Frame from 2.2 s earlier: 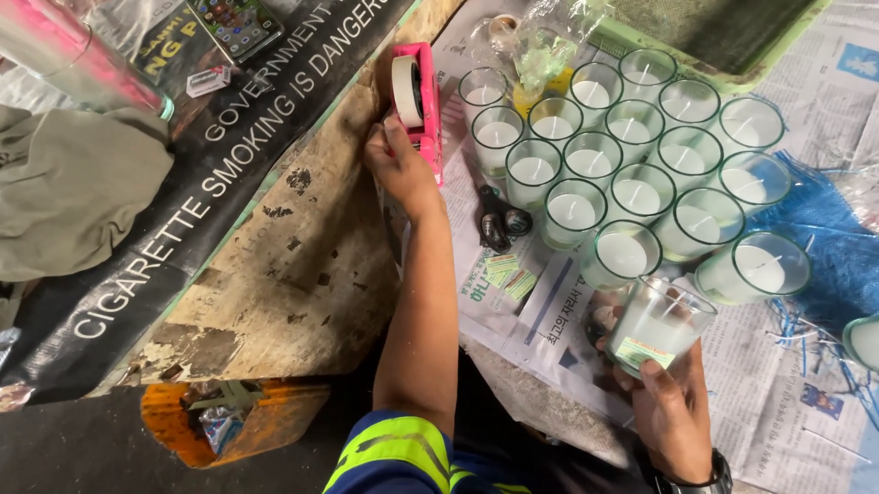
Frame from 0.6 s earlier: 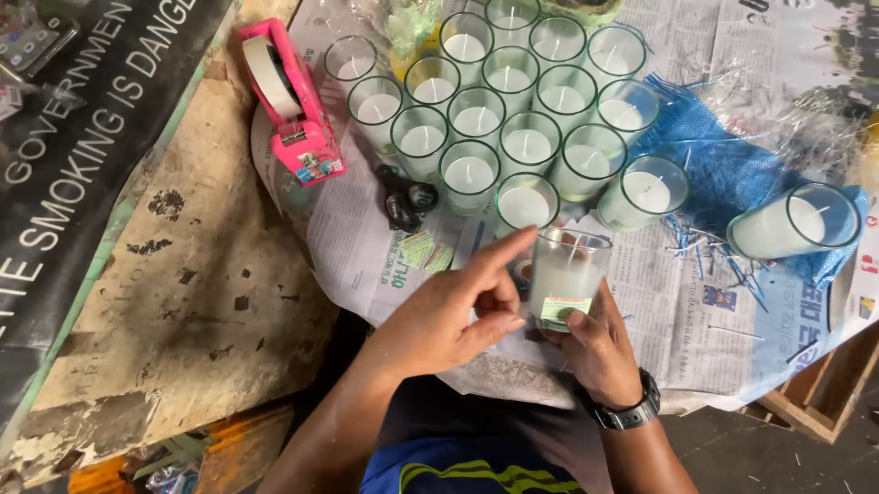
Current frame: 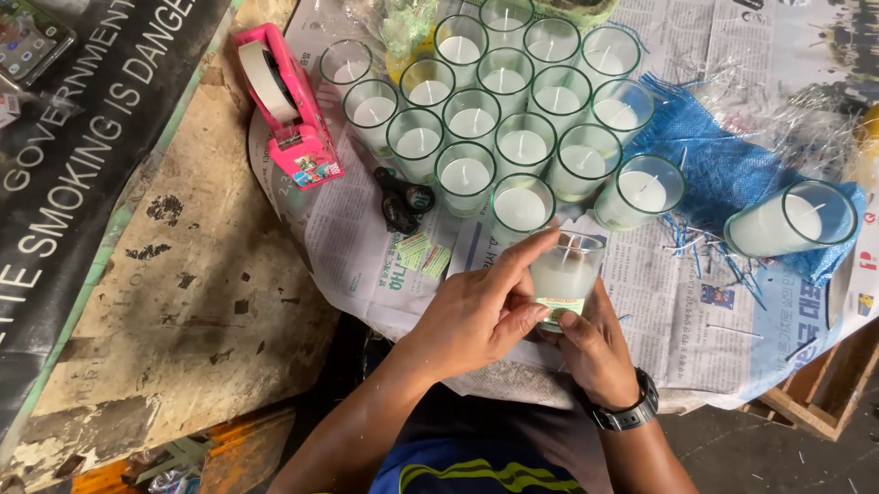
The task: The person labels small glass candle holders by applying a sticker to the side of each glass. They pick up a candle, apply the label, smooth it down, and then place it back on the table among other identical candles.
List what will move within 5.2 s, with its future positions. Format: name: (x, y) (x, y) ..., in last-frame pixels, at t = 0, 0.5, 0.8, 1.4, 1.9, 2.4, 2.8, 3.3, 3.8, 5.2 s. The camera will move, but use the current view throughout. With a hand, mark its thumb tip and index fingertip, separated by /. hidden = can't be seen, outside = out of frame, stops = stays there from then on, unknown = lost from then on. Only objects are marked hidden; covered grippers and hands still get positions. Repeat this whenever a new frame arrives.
glass candle with white wax: (564, 281) (564, 284) (585, 276) (585, 277) (577, 274) (576, 274) (572, 271) (569, 273) (534, 295) (534, 297)
left hand: (541, 306)/(549, 233) (550, 315)/(525, 214) (576, 366)/(547, 261) (580, 372)/(559, 281) (275, 128)/(282, 147) (274, 129)/(289, 125) (272, 154)/(270, 143) (300, 156)/(299, 155) (329, 209)/(344, 208) (543, 313)/(547, 307)
right hand: (563, 312)/(557, 264) (574, 318)/(558, 265) (600, 307)/(570, 255) (592, 314)/(575, 263) (586, 312)/(572, 247) (582, 310)/(569, 245) (579, 309)/(564, 250) (576, 310)/(559, 250) (553, 327)/(541, 261) (564, 311)/(539, 262)

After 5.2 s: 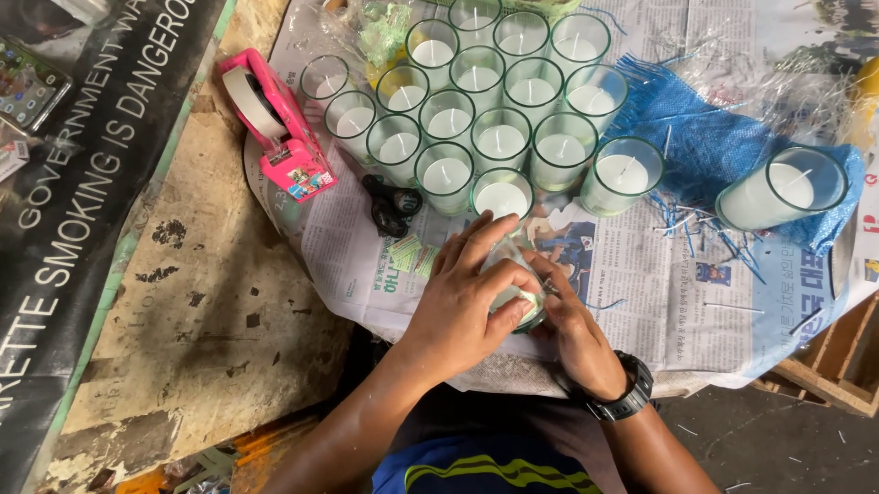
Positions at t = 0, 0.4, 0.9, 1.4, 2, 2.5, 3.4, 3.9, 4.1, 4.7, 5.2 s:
glass candle with white wax: (516, 285) (517, 287) (526, 300) (526, 305) (505, 297) (541, 323) (572, 216) (560, 221) stops
glass candle with white wax: (780, 191) (780, 191) (780, 191) (780, 191) (780, 191) (780, 191) (779, 177) (699, 300) (576, 317) (544, 320) (538, 314)
small green paper label: hidden hidden hidden hidden hidden hidden hidden (429, 256) (427, 255) (420, 252) (501, 330)
left hand: (525, 301)/(526, 293) (520, 294)/(528, 290) (537, 299)/(525, 281) (544, 282)/(522, 288) (514, 303)/(491, 229) (542, 360)/(573, 303) (564, 246)/(570, 190) (435, 274)/(413, 260) (425, 266)/(410, 259) (414, 267)/(403, 256) (498, 345)/(490, 325)
right hand: (546, 297)/(523, 251) (531, 307)/(524, 253) (517, 323)/(516, 260) (516, 338)/(517, 276) (522, 332)/(512, 262) (579, 280)/(544, 268) (748, 197)/(842, 158) (720, 333)/(717, 258) (577, 339)/(567, 281) (535, 332)/(527, 278) (554, 317)/(555, 284)

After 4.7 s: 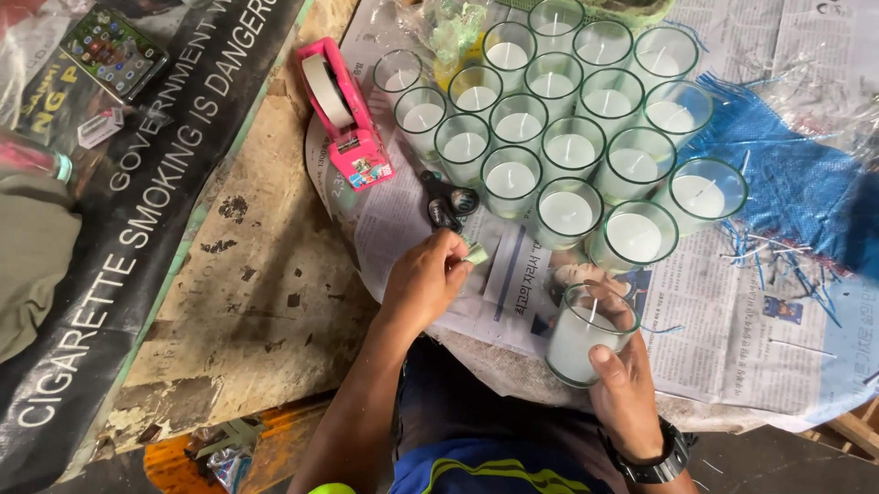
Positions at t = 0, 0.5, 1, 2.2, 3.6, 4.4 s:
glass candle with white wax: (591, 336) (586, 324) (582, 324) stops
small green paper label: (475, 254) (562, 342) (570, 333) (575, 354) (568, 349) (572, 345)
left hand: (468, 267)/(458, 255) (556, 357)/(551, 335) (557, 337)/(539, 341) (572, 345)/(540, 346) (340, 150)/(326, 150) (323, 147)/(311, 129)
right hand: (599, 348)/(588, 292) (617, 335)/(611, 301) (584, 343)/(587, 280) (593, 349)/(580, 284) (578, 357)/(591, 279) (581, 355)/(592, 280)

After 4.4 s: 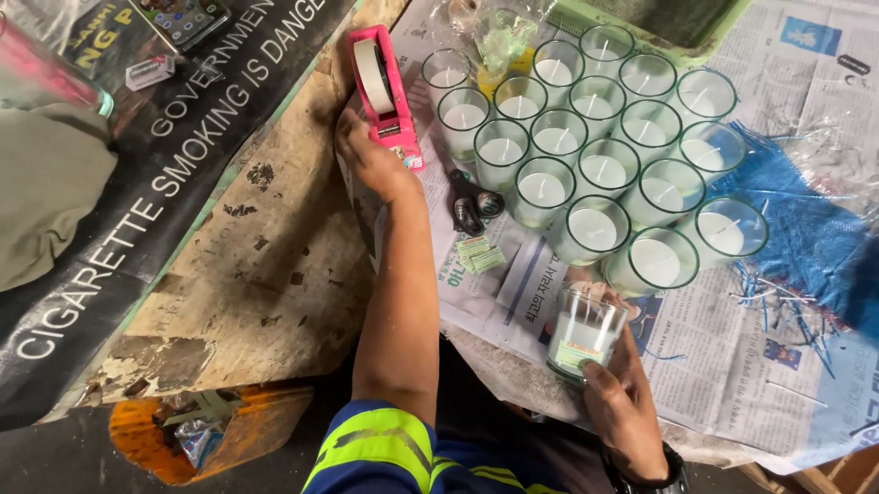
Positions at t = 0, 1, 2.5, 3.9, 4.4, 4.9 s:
glass candle with white wax: (586, 333) (582, 333) (580, 338) (613, 347) (596, 334) (595, 340)
small green paper label: (577, 357) (572, 357) (575, 364) (617, 374) (589, 358) (587, 363)
left hand: (358, 129)/(348, 111) (396, 201)/(395, 201) (564, 353)/(573, 279) (581, 427)/(568, 321) (536, 358)/(514, 280) (382, 128)/(375, 145)
right hand: (587, 366)/(602, 297) (584, 363)/(600, 299) (583, 367)/(597, 304) (628, 377)/(622, 301) (602, 366)/(626, 297) (595, 375)/(617, 307)

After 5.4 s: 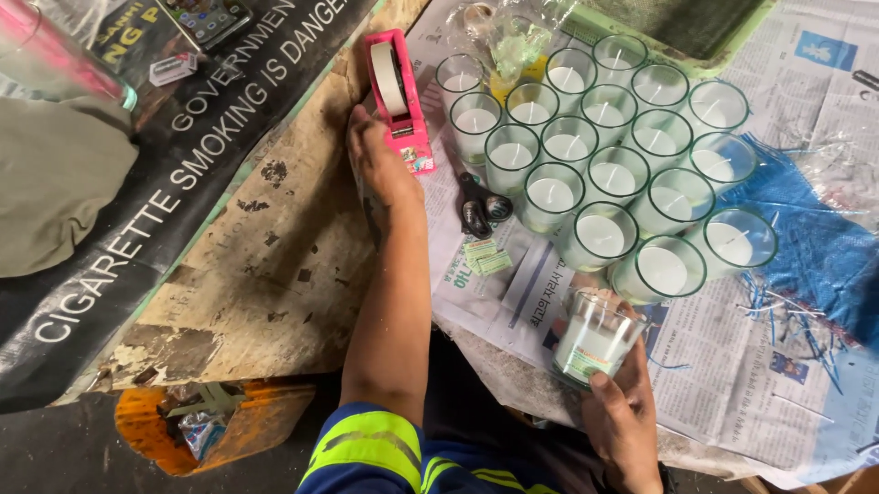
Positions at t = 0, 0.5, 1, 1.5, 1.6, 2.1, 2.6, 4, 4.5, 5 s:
glass candle with white wax: (596, 340) (597, 337) (579, 344) (583, 354) (583, 355) (578, 354) (578, 358) (573, 366) (566, 361) (570, 368)
small green paper label: (586, 365) (588, 364) (574, 370) (580, 382) (580, 383) (581, 381) (582, 380) (572, 390) (577, 384) (587, 404)
left hand: (378, 125)/(373, 110) (404, 150)/(409, 146) (420, 197)/(422, 196) (587, 357)/(598, 373) (588, 355)/(598, 371) (589, 362)/(600, 364) (582, 368)/(593, 365) (592, 370)/(589, 360) (569, 376)/(569, 306) (581, 395)/(589, 322)
right hand: (592, 373)/(621, 304) (594, 374)/(621, 310) (588, 373)/(602, 319) (603, 379)/(594, 315) (597, 382)/(588, 314) (593, 377)/(581, 312) (606, 382)/(586, 320) (555, 390)/(560, 352) (561, 396)/(576, 327) (612, 383)/(578, 340)

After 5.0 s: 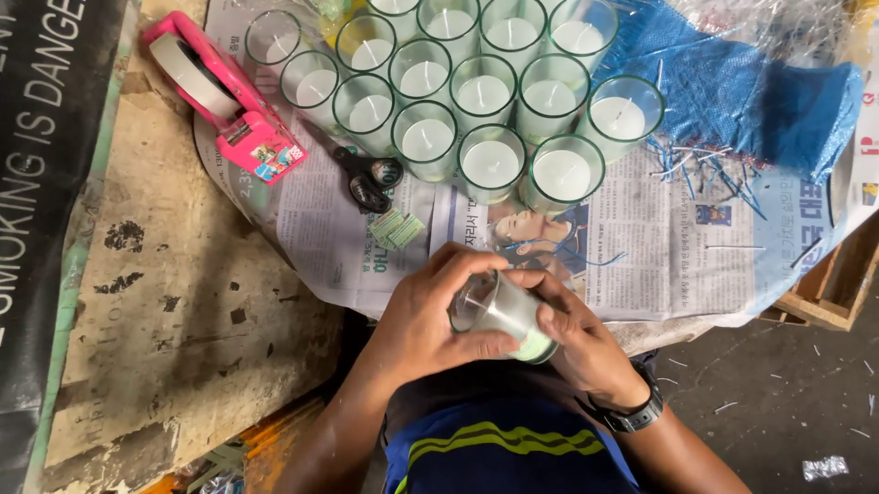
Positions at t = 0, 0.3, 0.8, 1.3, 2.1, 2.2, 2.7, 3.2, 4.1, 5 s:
glass candle with white wax: (504, 316) (505, 308) (523, 328) (600, 344) (650, 183) (651, 185) (649, 201) (649, 208) (639, 221) (628, 193)
small green paper label: (532, 344) (522, 334) (537, 348) (599, 350) hidden hidden hidden hidden hidden hidden
blue woven plastic sheet: (735, 89) (735, 89) (735, 89) (735, 89) (735, 89) (735, 89) (735, 89) (735, 89) (735, 89) (748, 6)
left hand: (517, 344)/(503, 263) (515, 299)/(505, 251) (527, 355)/(515, 271) (474, 432)/(493, 354) (393, 444)/(403, 430) (396, 459)/(407, 444) (353, 479)/(366, 463) (349, 451)/(362, 436) (412, 401)/(425, 391) (513, 311)/(510, 300)
right hand: (548, 313)/(510, 277) (550, 300)/(510, 286) (552, 291)/(513, 279) (623, 356)/(600, 270) (619, 193)/(688, 130) (615, 194)/(687, 133) (611, 205)/(684, 149) (614, 211)/(686, 157) (608, 239)/(656, 176) (740, 75)/(751, 23)

